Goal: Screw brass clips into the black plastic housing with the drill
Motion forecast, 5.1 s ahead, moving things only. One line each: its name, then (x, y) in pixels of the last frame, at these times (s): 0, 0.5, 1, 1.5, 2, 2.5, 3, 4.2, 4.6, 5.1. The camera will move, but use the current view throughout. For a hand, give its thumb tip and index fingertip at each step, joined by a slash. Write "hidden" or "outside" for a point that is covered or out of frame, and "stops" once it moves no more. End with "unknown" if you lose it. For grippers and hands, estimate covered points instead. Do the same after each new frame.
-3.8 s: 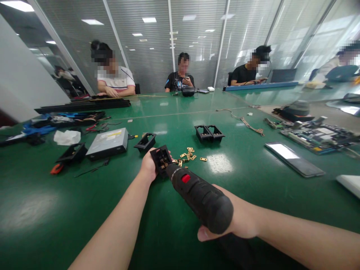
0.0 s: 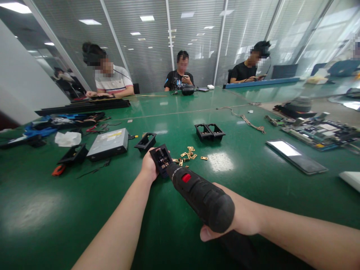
right hand: (205, 256)/(194, 223) (204, 256)/(194, 223) (205, 255)/(206, 226) (206, 257)/(207, 228) (206, 257)/(208, 226) (207, 256)/(204, 223) (206, 259)/(206, 224) (205, 259)/(210, 226) (208, 260)/(205, 227) (206, 260)/(205, 227)

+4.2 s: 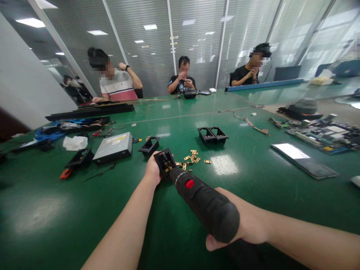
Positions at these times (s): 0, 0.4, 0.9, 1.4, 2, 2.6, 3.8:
right hand: (211, 267)/(216, 232) (215, 268)/(211, 233) (213, 268)/(211, 232) (213, 268)/(213, 234) (213, 268)/(208, 232) (212, 268)/(210, 233) (212, 269)/(207, 231)

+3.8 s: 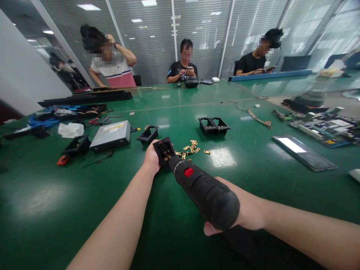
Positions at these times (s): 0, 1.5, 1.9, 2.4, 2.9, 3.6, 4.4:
black cordless drill: (205, 192) (209, 178) (208, 181) (208, 181) (209, 181) (209, 183) (202, 191)
right hand: (209, 251)/(205, 217) (209, 228)/(195, 201) (208, 237)/(201, 202) (207, 235)/(195, 198) (209, 238)/(200, 203) (206, 237)/(205, 207) (197, 227)/(190, 198)

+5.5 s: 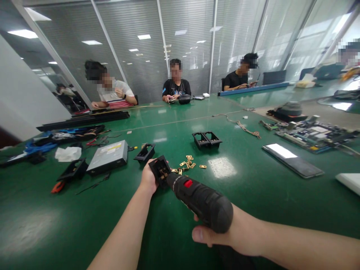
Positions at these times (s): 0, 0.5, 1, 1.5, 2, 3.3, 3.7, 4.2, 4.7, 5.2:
black cordless drill: (201, 200) (198, 207) (197, 210) (197, 211) (198, 208) (200, 205) (200, 207) (201, 207) (200, 206) (202, 205)
right hand: (192, 245)/(189, 220) (196, 262)/(191, 229) (196, 260)/(187, 228) (194, 259)/(192, 234) (197, 255)/(198, 232) (197, 250)/(205, 235) (197, 252)/(203, 237) (197, 251)/(202, 236) (197, 250)/(202, 233) (198, 250)/(199, 233)

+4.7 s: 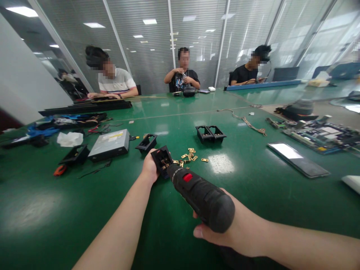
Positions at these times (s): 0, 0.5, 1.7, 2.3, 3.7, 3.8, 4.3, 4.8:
right hand: (196, 238)/(202, 223) (197, 238)/(199, 222) (197, 237)/(202, 224) (197, 237)/(204, 225) (196, 238)/(195, 218) (197, 238)/(192, 213) (196, 235)/(193, 218) (196, 237)/(196, 221)

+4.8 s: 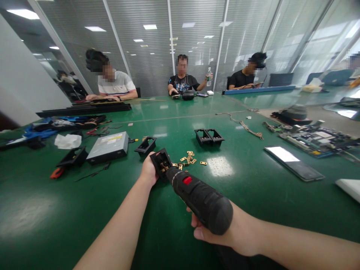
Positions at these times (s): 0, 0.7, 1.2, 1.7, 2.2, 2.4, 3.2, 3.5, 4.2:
right hand: (195, 240)/(195, 225) (194, 252)/(203, 231) (195, 246)/(205, 228) (196, 245)/(206, 228) (197, 243)/(207, 227) (197, 245)/(211, 229) (195, 244)/(202, 232) (196, 245)/(206, 236) (195, 249)/(198, 235)

